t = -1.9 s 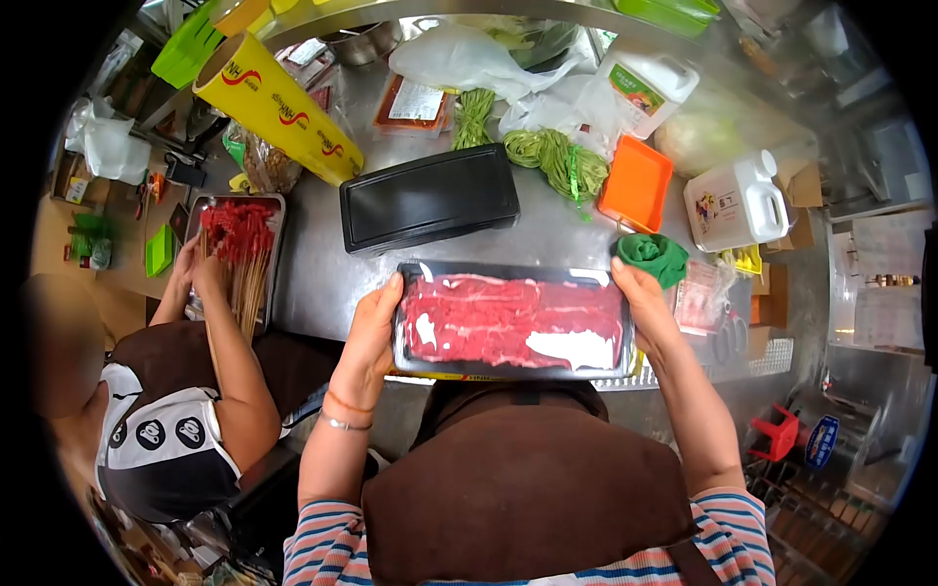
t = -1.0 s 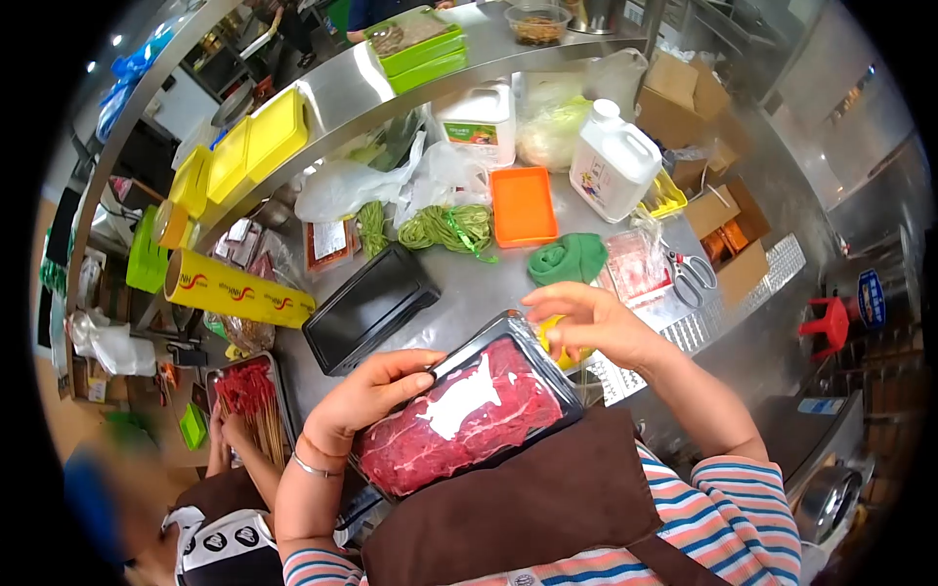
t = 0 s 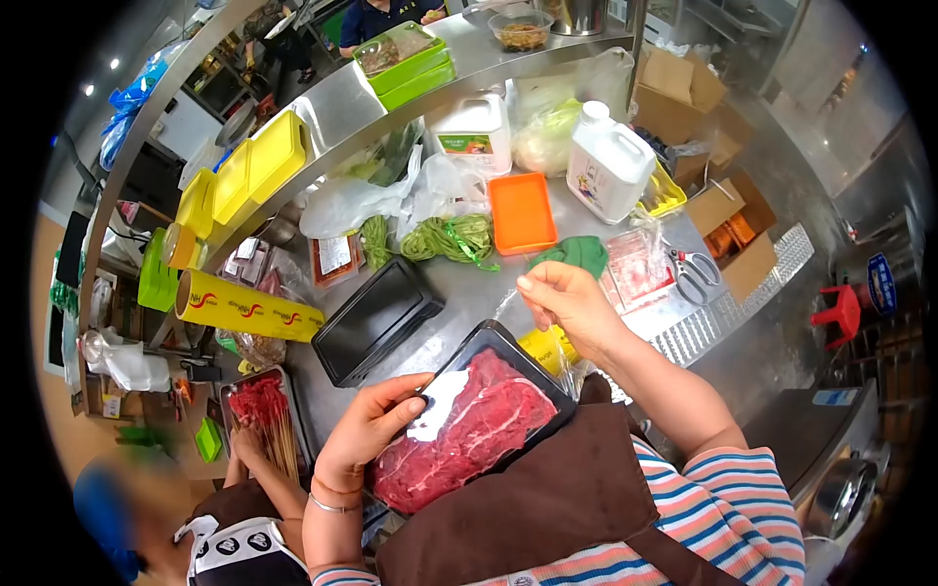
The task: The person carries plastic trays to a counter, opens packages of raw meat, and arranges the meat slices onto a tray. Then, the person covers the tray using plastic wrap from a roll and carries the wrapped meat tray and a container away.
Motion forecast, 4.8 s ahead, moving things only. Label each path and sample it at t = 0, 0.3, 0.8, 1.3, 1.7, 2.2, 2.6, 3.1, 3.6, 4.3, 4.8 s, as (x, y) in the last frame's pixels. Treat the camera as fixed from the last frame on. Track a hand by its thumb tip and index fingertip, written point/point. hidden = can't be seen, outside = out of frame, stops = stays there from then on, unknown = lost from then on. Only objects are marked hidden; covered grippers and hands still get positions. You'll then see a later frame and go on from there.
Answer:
black tray of sliced raw meat: (467, 420) (465, 421) (464, 422) (468, 424) (462, 434) (473, 410) (465, 370) (462, 429) (451, 406) (447, 415) (451, 419)
left hand: (423, 404)/(432, 379) (425, 402)/(432, 378) (423, 401)/(431, 378) (428, 403)/(438, 370) (496, 371)/(523, 322) (481, 338)/(499, 307) (443, 308)/(428, 282) (400, 312)/(444, 289) (320, 443)/(301, 414) (337, 438)/(321, 426) (328, 433)/(353, 417)
right hand: (522, 280)/(527, 295) (525, 307)/(524, 323) (514, 294)/(515, 306) (478, 350)/(466, 349) (482, 379)/(461, 383) (471, 342)/(465, 328) (444, 320)/(439, 297) (417, 391)/(421, 375) (443, 334)/(482, 330) (439, 357)/(485, 347) (445, 359)/(489, 350)

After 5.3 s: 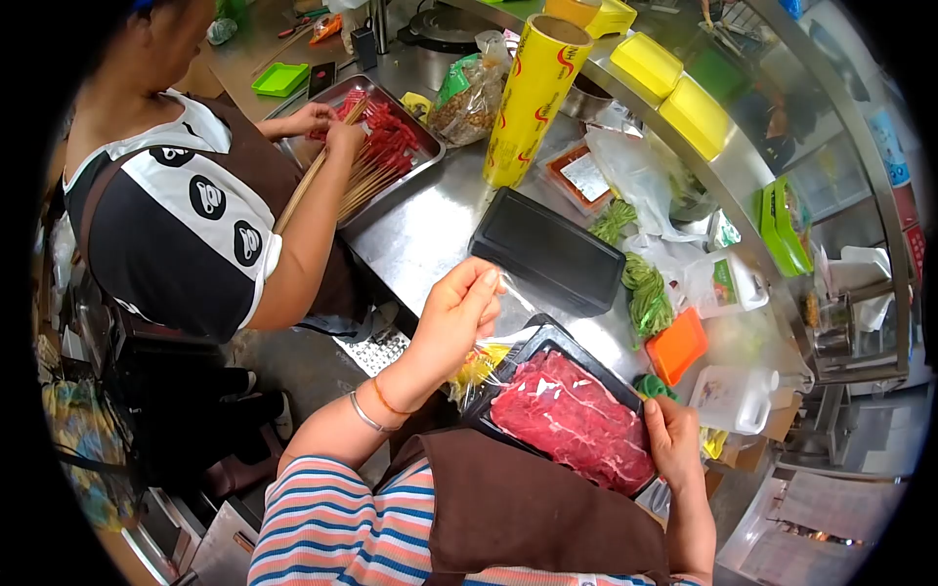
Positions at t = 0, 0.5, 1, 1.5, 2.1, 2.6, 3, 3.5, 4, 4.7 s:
black tray of sliced raw meat: (569, 413) (569, 417) (567, 419) (572, 413) (583, 411) (576, 403) (604, 378) (602, 297) (629, 292) (652, 294)
scissors: (682, 487) (682, 487) (682, 487) (682, 487) (682, 487) (682, 487) (682, 487) (676, 485) (702, 518) (601, 391)
left hand: (493, 275)/(502, 292) (479, 286)/(485, 308) (555, 361)/(585, 373) (530, 320)/(529, 288) (571, 360)/(587, 295) (552, 358)/(566, 335) (485, 306)/(496, 295) (533, 317)/(534, 241) (537, 221)/(564, 217) (543, 222)/(573, 217)
right hand: (648, 398)/(656, 422) (644, 407)/(647, 421) (640, 409)/(642, 428) (644, 406)/(640, 424) (645, 408)/(645, 424) (647, 400)/(650, 415) (660, 445)/(678, 432) (669, 497)/(687, 491) (688, 517)/(710, 508) (606, 413)/(615, 384)

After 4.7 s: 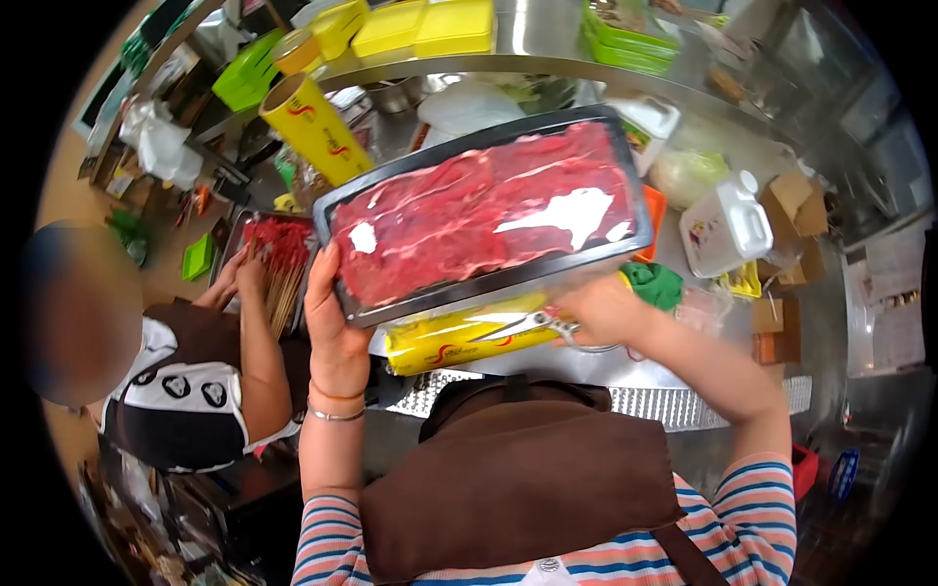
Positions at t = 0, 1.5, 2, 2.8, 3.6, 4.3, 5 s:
black tray of sliced raw meat: (481, 214) (508, 343) (465, 348) (550, 326) (594, 296) (611, 357) (594, 390)
scissors: (545, 321) hidden (583, 326) stops
left hand: (325, 249)/(350, 223) (317, 332)/(366, 286) (338, 318)/(368, 297) (405, 294)/(428, 277) (474, 318)/(507, 275) (464, 302)/(473, 297) (526, 292)/(532, 323)
right hand: (567, 337)/(557, 305) (781, 255)/(767, 256) (657, 307)/(650, 294) (683, 276)/(657, 252) (648, 274)/(636, 296) (645, 316)/(652, 344) (622, 342)/(643, 358)

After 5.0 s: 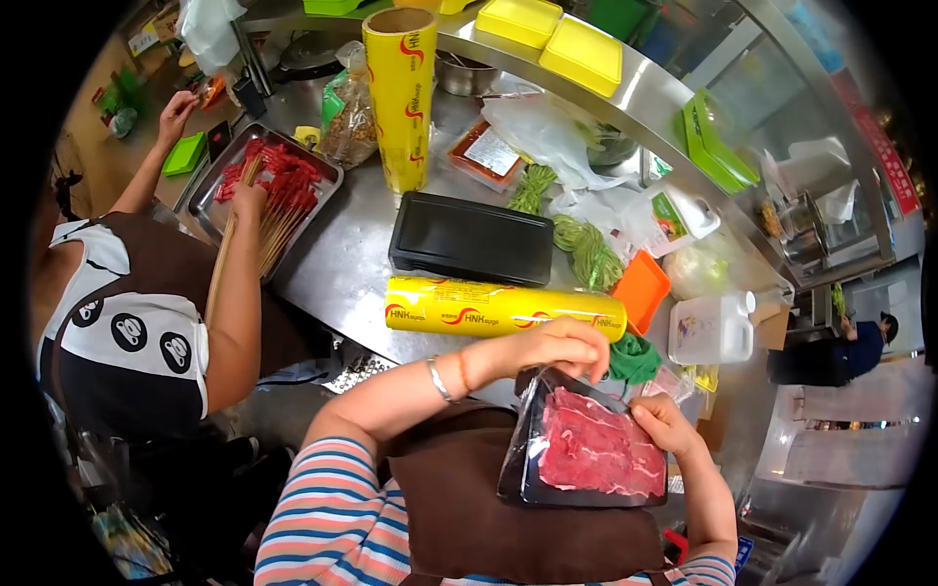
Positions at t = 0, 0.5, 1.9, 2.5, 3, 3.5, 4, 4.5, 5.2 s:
black tray of sliced raw meat: (591, 444) (605, 417) (635, 432) (643, 435) (654, 468) (666, 467) (741, 362) (769, 218) (774, 221)
yellow plastic wrap roll: (506, 312) (506, 312) (506, 312) (554, 248) (621, 263) (582, 267) stops
left hand: (600, 358)/(590, 384) (592, 341)/(605, 364) (378, 290)/(358, 276) (585, 216)/(575, 197) (734, 275)/(741, 232) (764, 131)/(734, 128) (728, 126)/(675, 119) (721, 124)/(690, 122) (713, 120)/(699, 127)
right hand: (630, 410)/(638, 427) (643, 405)/(636, 428) (657, 452)/(637, 451) (656, 461)/(638, 458) (663, 497)/(648, 491) (671, 495)/(657, 487) (761, 400)/(743, 395) (797, 218)/(793, 239) (801, 227)/(795, 249)

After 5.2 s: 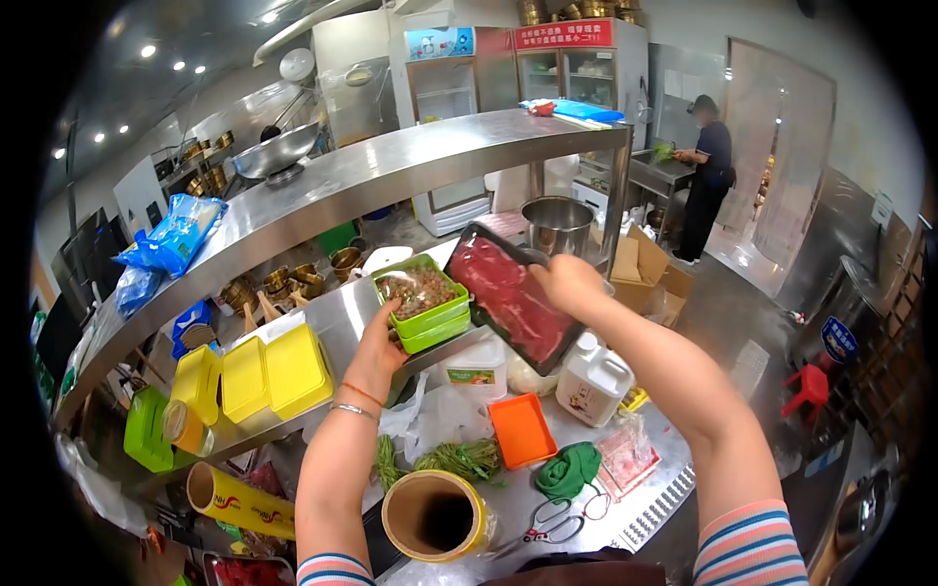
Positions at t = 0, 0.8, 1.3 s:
black tray of sliced raw meat: (513, 297) (750, 445) (806, 447)
stack of green food containers: (422, 302) (288, 508) (702, 374)
left hand: (398, 300)/(404, 306) (270, 562)/(209, 504) (671, 409)/(663, 393)
right hand: (533, 270)/(554, 280) (783, 436)/(773, 449) (824, 454)/(814, 462)

